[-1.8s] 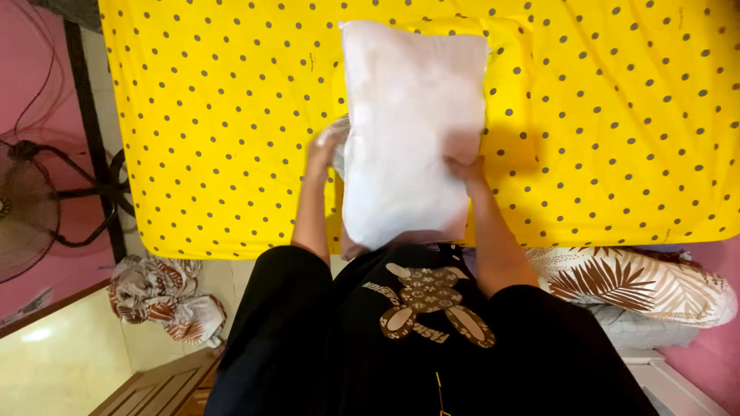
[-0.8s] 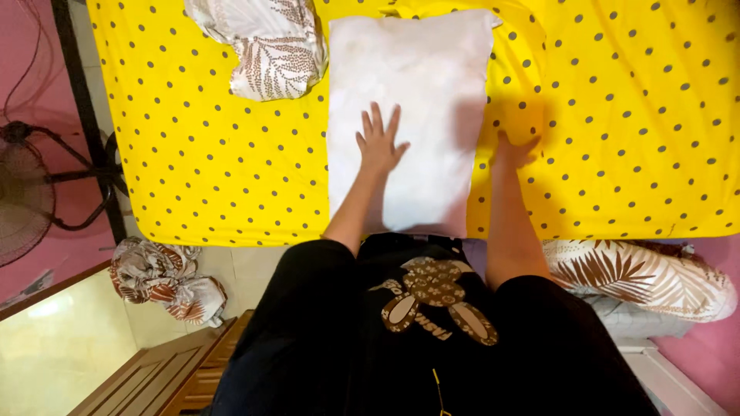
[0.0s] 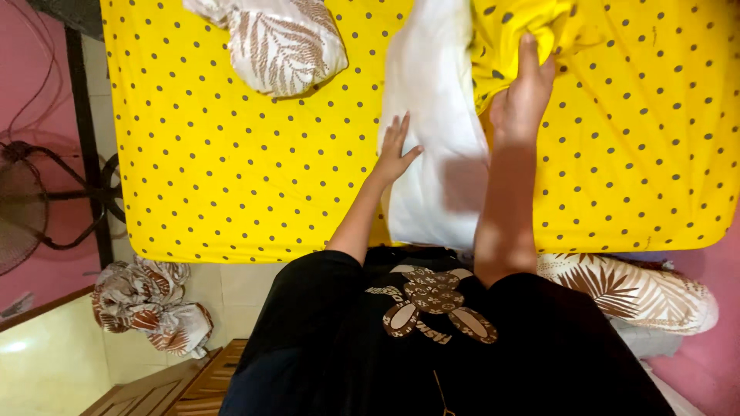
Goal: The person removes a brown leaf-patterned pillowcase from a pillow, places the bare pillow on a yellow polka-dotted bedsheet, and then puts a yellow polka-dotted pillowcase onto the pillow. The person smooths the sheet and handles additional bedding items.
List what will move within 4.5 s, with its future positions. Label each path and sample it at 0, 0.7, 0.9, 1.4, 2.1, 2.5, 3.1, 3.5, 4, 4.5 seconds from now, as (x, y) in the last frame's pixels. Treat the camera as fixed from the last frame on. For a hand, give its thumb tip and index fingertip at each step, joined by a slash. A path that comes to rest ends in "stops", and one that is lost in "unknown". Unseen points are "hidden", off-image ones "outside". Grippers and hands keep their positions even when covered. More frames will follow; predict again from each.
white pillow: (432, 121) (427, 218) (427, 218) (427, 218) (427, 218) (427, 218) (427, 218) (427, 218) (445, 81) (453, 56)
yellow polka-dotted pillowcase: (520, 40) (408, 102) (401, 109) (393, 118) (370, 114) (361, 133) (306, 137) (358, 130) (386, 99) (376, 104)
left hand: (422, 150)/(407, 116) (362, 139)/(342, 119) (332, 135)/(334, 135) (295, 164)/(299, 160) (344, 118)/(344, 111) (351, 132)/(339, 111) (230, 120)/(199, 117) (316, 104)/(286, 77) (397, 134)/(387, 104) (372, 139)/(367, 111)
right hand: (526, 40)/(534, 21) (354, 184)/(351, 172) (382, 161)/(380, 151) (475, 121)/(459, 114) (375, 153)/(371, 119) (408, 112)/(401, 83) (377, 171)/(372, 156) (422, 129)/(418, 116) (469, 111)/(492, 85) (465, 97)/(476, 83)

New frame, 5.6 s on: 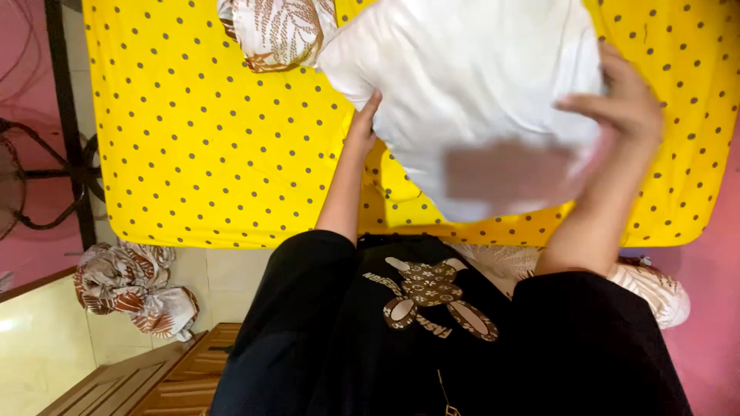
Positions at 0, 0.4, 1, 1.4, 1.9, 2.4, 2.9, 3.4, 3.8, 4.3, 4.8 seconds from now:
white pillow: (474, 98) (443, 117) (446, 114) (444, 90) (507, 68) (454, 95) (442, 80) (460, 96) (466, 100) (462, 118) (512, 96)
yellow polka-dotted pillowcase: (399, 185) (399, 185) (399, 185) (366, 135) (395, 127) (382, 75) (361, 75) (384, 89) (400, 84) (415, 75) (410, 109)
left hand: (378, 95)/(379, 86) (391, 126)/(383, 120) (424, 139)/(397, 124) (398, 147)/(385, 125) (352, 133)/(351, 118) (334, 137)/(344, 104) (313, 147)/(316, 123) (391, 154)/(398, 147) (399, 155)/(373, 139) (391, 106)/(387, 92) (418, 101)/(399, 84)
right hand: (558, 102)/(565, 58) (449, 96)/(491, 44) (394, 132)/(408, 76) (422, 97)/(426, 70) (467, 95)/(466, 78) (410, 144)/(388, 137) (411, 100)/(387, 81) (398, 85)/(394, 72) (413, 68)/(409, 54) (435, 61)/(430, 52) (416, 107)/(418, 99)

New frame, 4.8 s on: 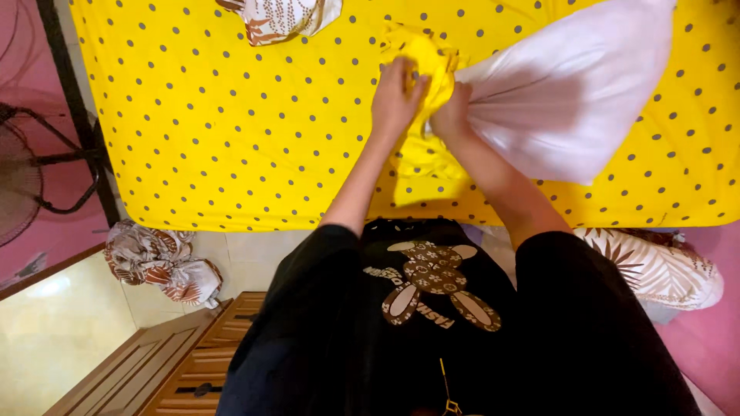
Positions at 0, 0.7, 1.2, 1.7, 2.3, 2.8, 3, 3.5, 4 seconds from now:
white pillow: (543, 102) (537, 96) (481, 79) (479, 74) (498, 76) (490, 81) (453, 84) (430, 119) (434, 118)
yellow polka-dotted pillowcase: (421, 98) (436, 97) (394, 80) (379, 68) (379, 67) (373, 49) (350, 29) (428, 21) (453, 35)
left hand: (430, 86)/(408, 66) (457, 28)/(456, 25) (391, 22)/(392, 20) (395, 53)/(377, 25) (420, 24)/(421, 12) (381, 104)/(393, 70) (362, 68)/(393, 29) (416, 39)/(435, 12) (373, 83)/(385, 48)
right hand: (429, 87)/(431, 78) (425, 107)/(428, 84) (448, 50)/(439, 36) (413, 37)/(407, 5) (421, 40)/(423, 31) (442, 14)/(435, 2) outside (521, 80)/(519, 63) (511, 85)/(526, 65)

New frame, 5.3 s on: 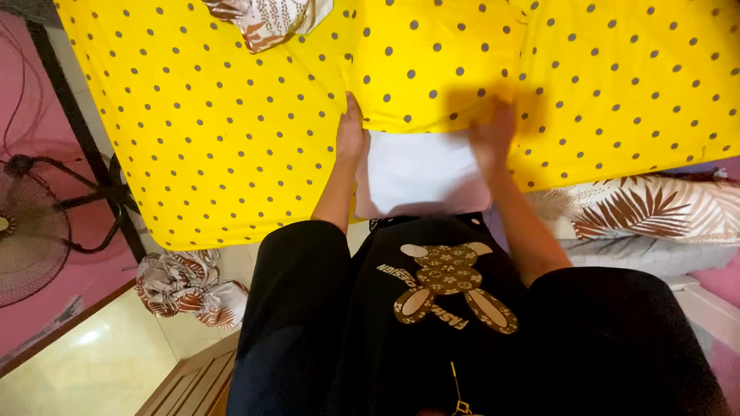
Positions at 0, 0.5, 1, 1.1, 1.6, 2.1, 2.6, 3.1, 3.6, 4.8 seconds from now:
white pillow: (425, 144) (438, 141) (432, 123) (434, 115) (455, 123) (450, 98) (440, 113) (436, 115) (432, 114) (433, 105)
yellow polka-dotted pillowcase: (434, 67) (444, 64) (446, 41) (451, 33) (467, 33) (455, 12) (444, 31) (445, 37) (433, 24) (380, 18)
left hand: (355, 127)/(348, 95) (389, 129)/(385, 101) (378, 80)/(373, 40) (385, 70)/(384, 36) (401, 77)/(404, 53) (391, 108)/(389, 81) (371, 119)/(357, 82) (371, 102)/(379, 87) (443, 65)/(458, 43) (444, 52)/(446, 5)
right hand: (468, 128)/(485, 107) (391, 116)/(412, 95) (421, 70)/(424, 57) (426, 66)/(431, 53) (406, 122)/(426, 67) (410, 22)/(414, 0) (412, 73)/(407, 56) (502, 82)/(509, 80) (452, 88)/(464, 77) (449, 32)/(455, 16)

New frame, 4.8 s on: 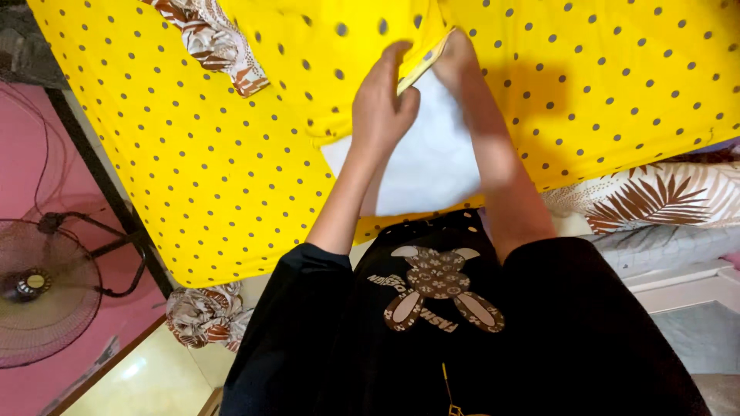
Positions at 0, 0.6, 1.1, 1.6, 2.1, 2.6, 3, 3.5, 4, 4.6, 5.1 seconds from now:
white pillow: (410, 133) (378, 159) (369, 150) (409, 120) (409, 116) (419, 110) (400, 96) (384, 143) (400, 150) (412, 121) (382, 145)
yellow polka-dotted pillowcase: (347, 60) (339, 67) (343, 60) (403, 55) (396, 55) (406, 49) (347, 60) (341, 87) (338, 94) (318, 79) (320, 90)
left hand: (407, 89)/(401, 48) (360, 54)/(357, 52) (376, 96)/(367, 106) (360, 107)/(357, 85) (332, 103)/(328, 92) (365, 89)/(361, 77) (365, 133)/(362, 115) (340, 151)/(337, 147) (382, 90)/(385, 75) (336, 101)/(332, 97) (331, 107)/(332, 101)
right hand: (420, 58)/(425, 41) (368, 132)/(364, 113) (354, 90)/(352, 79) (449, 87)/(462, 76) (361, 133)/(383, 98) (375, 91)/(380, 78) (345, 33)/(344, 18) (419, 116)/(439, 100) (400, 128)/(413, 114) (381, 123)/(370, 91) (380, 167)/(376, 142)

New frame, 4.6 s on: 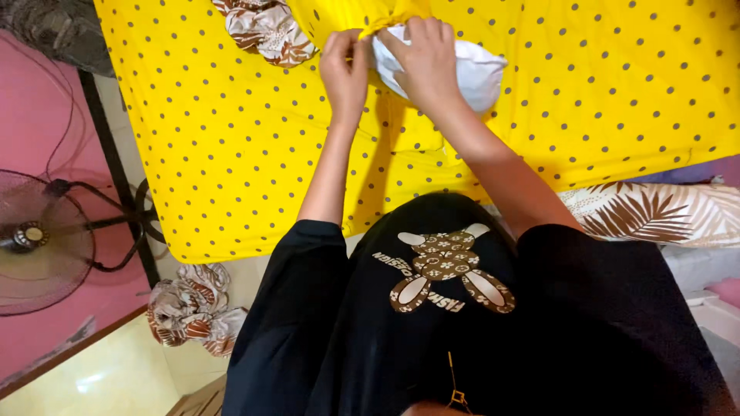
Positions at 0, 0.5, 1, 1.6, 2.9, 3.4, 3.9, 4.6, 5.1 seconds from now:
white pillow: (428, 67) (398, 98) (376, 119) (393, 123) (412, 84) (405, 107) (390, 102) (387, 103) (384, 118)
yellow polka-dotted pillowcase: (353, 18) (351, 39) (345, 44) (351, 47) (382, 38) (377, 57) (363, 51) (337, 112) (346, 120)
left hand: (366, 38)/(363, 36) (357, 59)/(358, 56) (337, 86)/(340, 84) (365, 155)/(369, 100) (348, 73)/(327, 66) (348, 51)/(333, 35) (288, 59)/(276, 57) (384, 21)/(379, 20) (387, 42)/(379, 56)
right hand: (401, 70)/(395, 36) (394, 114)/(394, 90) (379, 82)/(377, 57) (391, 46)/(396, 43) (420, 57)/(416, 50) (427, 57)/(419, 48) (475, 73)/(488, 58) (426, 12)/(426, 8) (398, 71)/(413, 45)

